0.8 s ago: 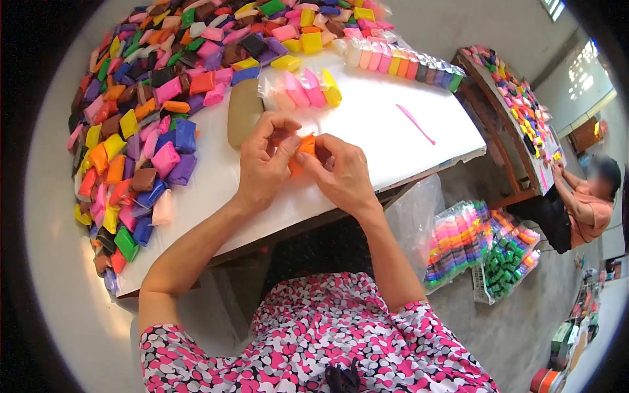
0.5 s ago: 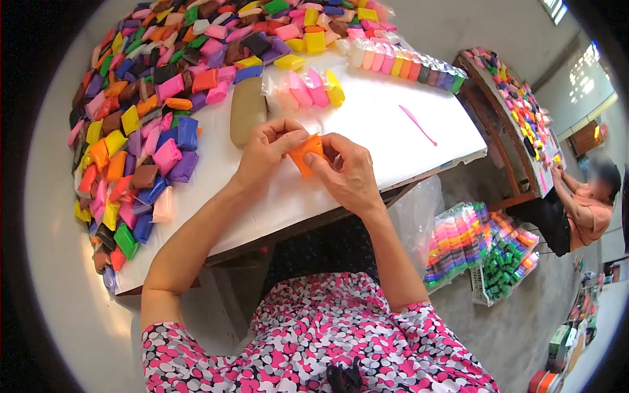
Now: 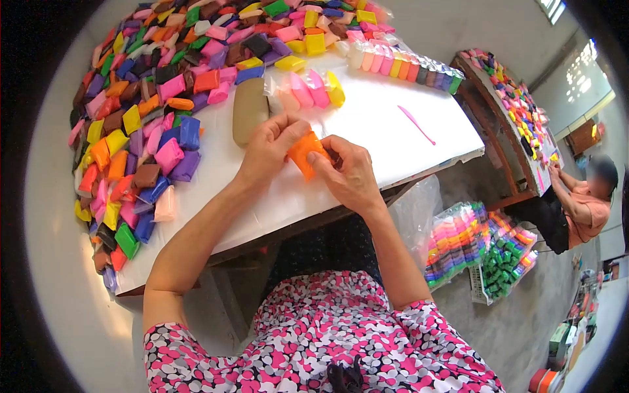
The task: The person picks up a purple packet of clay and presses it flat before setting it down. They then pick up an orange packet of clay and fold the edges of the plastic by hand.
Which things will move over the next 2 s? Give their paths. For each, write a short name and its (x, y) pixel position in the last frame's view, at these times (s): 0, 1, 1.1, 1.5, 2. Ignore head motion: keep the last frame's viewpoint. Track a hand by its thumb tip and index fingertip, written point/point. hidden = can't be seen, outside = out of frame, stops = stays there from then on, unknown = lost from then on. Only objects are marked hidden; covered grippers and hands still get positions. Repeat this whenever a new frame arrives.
orange clay packet: (308, 154) (302, 152) (307, 147) (327, 134) (325, 143)
left hand: (305, 127)/(304, 134) (298, 123)/(302, 130) (293, 115)/(298, 120) (322, 154)/(311, 152) (315, 150)/(309, 148)
right hand: (312, 155)/(319, 151) (322, 154)/(325, 152) (329, 152)/(331, 151) (341, 147)/(348, 146) (335, 154)/(344, 156)

